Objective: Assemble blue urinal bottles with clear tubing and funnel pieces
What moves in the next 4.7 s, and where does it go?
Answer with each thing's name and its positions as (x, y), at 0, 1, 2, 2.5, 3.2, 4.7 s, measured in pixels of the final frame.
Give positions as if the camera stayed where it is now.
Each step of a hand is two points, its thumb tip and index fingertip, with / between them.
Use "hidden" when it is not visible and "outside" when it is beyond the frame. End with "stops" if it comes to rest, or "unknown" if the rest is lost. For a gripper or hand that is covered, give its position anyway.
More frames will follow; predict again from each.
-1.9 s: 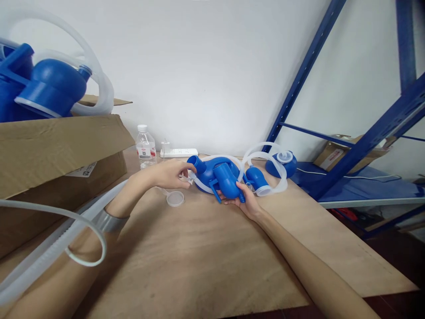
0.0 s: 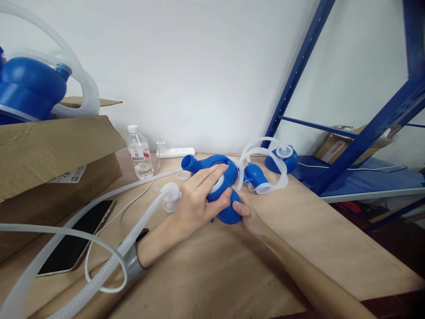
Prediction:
blue funnel piece with handle: (228, 206) (230, 218) (226, 217) (225, 216) (233, 204) (241, 208)
blue urinal bottle: (215, 167) (215, 167) (215, 167) (215, 167) (215, 167) (202, 177)
large white rim ring: hidden hidden (230, 204) (221, 202) (227, 220) (233, 217)
small white rim ring: (184, 175) (184, 175) (184, 175) (184, 175) (184, 175) (180, 161)
long clear corrugated tube with cap: (118, 255) (118, 255) (118, 255) (118, 255) (50, 266) (79, 251)
left hand: (227, 188)/(232, 167) (226, 179)/(232, 178) (225, 185)/(225, 192) (213, 174)/(215, 183) (171, 212)/(176, 201) (176, 150)/(178, 156)
right hand: (230, 200)/(216, 193) (215, 200)/(212, 185) (238, 188)/(227, 197) (224, 185)/(213, 192) (227, 205)/(228, 201) (200, 184)/(200, 160)

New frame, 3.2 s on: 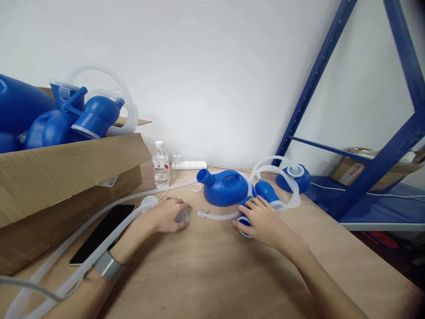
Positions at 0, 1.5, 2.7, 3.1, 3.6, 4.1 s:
blue funnel piece with handle: (248, 215) (269, 228) stops
blue urinal bottle: (224, 189) (221, 190) (223, 195) (226, 198) stops
large white rim ring: (244, 227) (256, 238) stops
small white rim ring: (197, 187) (198, 174) (199, 177) (204, 181) stops
long clear corrugated tube with cap: (100, 252) (128, 239) (138, 239) stops
left hand: (186, 221)/(190, 211) (194, 164)/(195, 170) (202, 165)/(204, 172) (204, 169)/(208, 173) (203, 169)/(202, 173) (199, 173)/(208, 175)
right hand: (239, 220)/(239, 216) (213, 197)/(214, 175) (210, 189)/(212, 173) (203, 180)/(209, 180) stops

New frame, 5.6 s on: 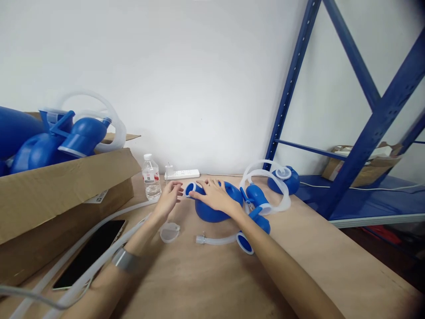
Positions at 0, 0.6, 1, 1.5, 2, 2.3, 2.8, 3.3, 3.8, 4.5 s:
blue funnel piece with handle: (257, 230) (257, 230) (257, 230) (257, 230) (242, 228) (227, 244) (224, 248) (222, 242) (208, 226) (211, 229)
large white rim ring: (244, 243) (244, 243) (244, 243) (244, 243) (234, 236) (215, 222) (218, 234) (217, 234) hidden hidden
clear lid with strap: (169, 232) (180, 220) (168, 191) (188, 192) (210, 220) (205, 220) (213, 228) (212, 229) (199, 219) (203, 224)
left hand: (184, 184)/(183, 185) (178, 229)/(190, 213) (179, 192)/(171, 188) (192, 198)/(183, 201) (214, 232)/(214, 216) (213, 228)/(214, 204) (232, 260)/(224, 209) (226, 250)/(223, 210) (214, 228)/(214, 221) (210, 221)/(209, 225)
right hand: (190, 194)/(196, 183) (206, 206)/(205, 185) (206, 204)/(205, 185) (205, 190)/(206, 172) (242, 241)/(234, 220) (218, 220)/(224, 218) (219, 228)/(233, 195) (229, 221)/(224, 205) (218, 224)/(209, 216) (212, 233)/(210, 219)

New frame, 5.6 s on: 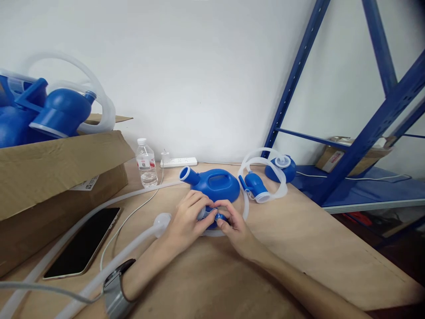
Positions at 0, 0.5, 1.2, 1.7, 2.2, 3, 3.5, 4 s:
blue funnel piece with handle: (214, 219) (217, 219) (219, 222) (219, 223) (217, 222) (269, 211) (273, 207) (273, 207)
clear lid with strap: (203, 214) (204, 216) (207, 219) hidden hidden (254, 213) (255, 210) hidden
long clear corrugated tube with cap: (117, 261) (117, 261) (117, 261) (117, 261) (117, 261) (82, 268) (75, 281) (67, 294)
left hand: (214, 210)/(215, 209) (216, 211)/(218, 212) (216, 215)/(219, 217) (209, 213)/(217, 217) (210, 211)/(216, 215) (187, 225)/(192, 213) (158, 227)/(156, 221) (174, 242)/(175, 228)
right hand: (215, 217)/(212, 206) (212, 221)/(211, 206) (216, 221)/(211, 206) (216, 220)/(211, 204) (216, 218)/(213, 198) (258, 192)/(254, 197) (216, 235)/(209, 216) (224, 193)/(219, 179)

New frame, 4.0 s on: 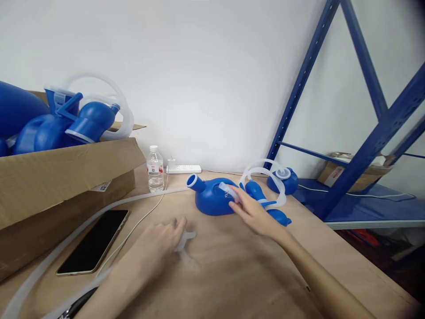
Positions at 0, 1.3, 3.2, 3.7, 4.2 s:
blue urinal bottle: (216, 197) (212, 201) stops
long clear corrugated tube with cap: (93, 284) (116, 228) (98, 204) (102, 210) (111, 220)
left hand: (181, 246)/(181, 233) (201, 177)/(203, 159) (184, 183)/(183, 176) (187, 184)/(184, 180) (193, 190)/(178, 188)
right hand: (230, 201)/(224, 188) (209, 179)/(206, 179) (204, 187)/(207, 179) stops

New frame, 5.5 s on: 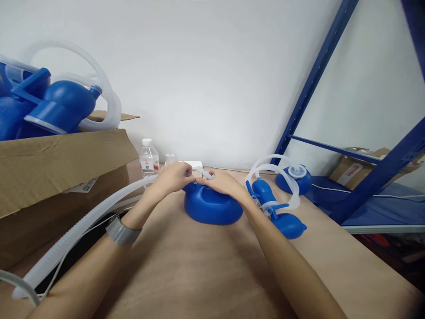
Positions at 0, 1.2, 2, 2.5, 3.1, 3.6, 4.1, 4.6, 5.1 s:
long clear corrugated tube with cap: (83, 224) (85, 206) (86, 221) (83, 217) (82, 207) (79, 199) (86, 210) stops

